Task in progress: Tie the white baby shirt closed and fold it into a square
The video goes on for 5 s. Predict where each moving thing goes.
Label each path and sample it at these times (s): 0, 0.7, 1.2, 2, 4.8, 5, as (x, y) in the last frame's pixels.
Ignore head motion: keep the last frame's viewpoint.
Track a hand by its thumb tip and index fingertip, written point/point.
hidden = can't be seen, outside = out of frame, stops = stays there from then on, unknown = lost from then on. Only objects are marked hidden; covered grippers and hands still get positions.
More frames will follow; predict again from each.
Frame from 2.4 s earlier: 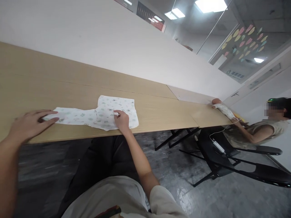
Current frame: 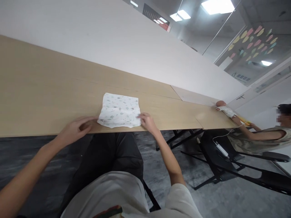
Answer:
left hand: (94, 125)/(98, 118) (98, 119)/(101, 119) (102, 99)/(102, 101) (104, 101)/(103, 102) (102, 96)/(102, 93) (121, 101)/(122, 100)
right hand: (142, 119)/(135, 118) (144, 117)/(141, 119) (139, 103)/(136, 104) (136, 104)/(136, 104) (146, 101)/(143, 98) (127, 100)/(124, 100)

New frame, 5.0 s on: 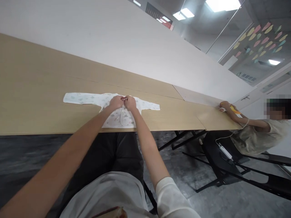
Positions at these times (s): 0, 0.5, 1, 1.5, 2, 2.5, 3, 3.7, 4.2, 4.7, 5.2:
left hand: (122, 100)/(123, 99) (122, 101)/(123, 100) (122, 101)/(123, 100) (123, 100)/(124, 101) (123, 105)/(124, 105) (121, 106)/(122, 106) (122, 105)/(123, 106) (121, 108)/(122, 109) (122, 113)/(121, 114) stops
right hand: (128, 99)/(125, 99) (125, 100)/(123, 100) (125, 101)/(123, 101) (126, 101)/(124, 99) (128, 98)/(127, 97) (126, 105)/(123, 104) (126, 106)/(125, 103) (127, 105)/(126, 102) (124, 109)/(123, 106) (124, 115)/(123, 112) (125, 113)/(124, 111)

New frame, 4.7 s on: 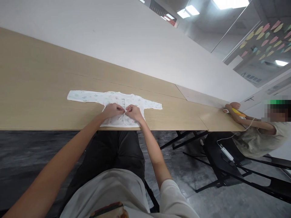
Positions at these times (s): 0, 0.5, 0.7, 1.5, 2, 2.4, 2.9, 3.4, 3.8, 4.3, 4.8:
left hand: (124, 112)/(124, 112) (125, 111)/(125, 112) (123, 111)/(124, 112) (123, 101)/(126, 101) (125, 99)/(125, 99) (126, 99)/(126, 99) (125, 98)/(125, 98) (125, 98)/(126, 98) (123, 99)/(123, 98) (122, 102)/(123, 102) (126, 104)/(126, 104)
right hand: (127, 114)/(126, 111) (127, 112)/(126, 109) (124, 111)/(125, 109) (129, 99)/(129, 101) (129, 99)/(127, 100) (129, 100)/(126, 99) (128, 99)/(126, 99) (127, 100)/(126, 100) (129, 100)/(127, 100) (128, 100)/(125, 100) (127, 104)/(126, 100)

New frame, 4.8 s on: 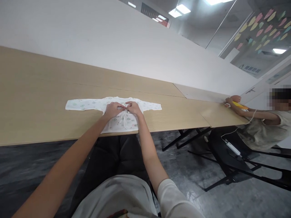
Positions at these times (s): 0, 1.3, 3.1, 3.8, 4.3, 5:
left hand: (125, 108)/(125, 108) (124, 107)/(124, 107) (122, 108)/(122, 109) (122, 108)/(125, 108) (120, 113)/(123, 115) (125, 116)/(124, 116)
right hand: (126, 108)/(125, 104) (126, 108)/(123, 105) (125, 108)/(125, 106) (126, 109)/(123, 109) (120, 116)/(124, 117) (127, 116)/(126, 112)

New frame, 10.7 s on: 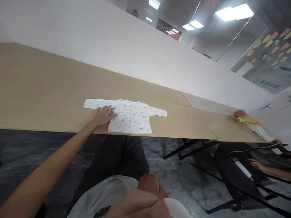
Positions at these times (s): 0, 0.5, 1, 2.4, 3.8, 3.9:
white patterned baby shirt: (129, 116) (129, 116) (123, 118) (129, 115) (127, 114) (127, 114)
left hand: (116, 114)/(115, 108) (116, 114)/(115, 108) (116, 104)/(115, 100) (101, 117)/(103, 116) (88, 112)/(86, 107) (89, 112)/(86, 107)

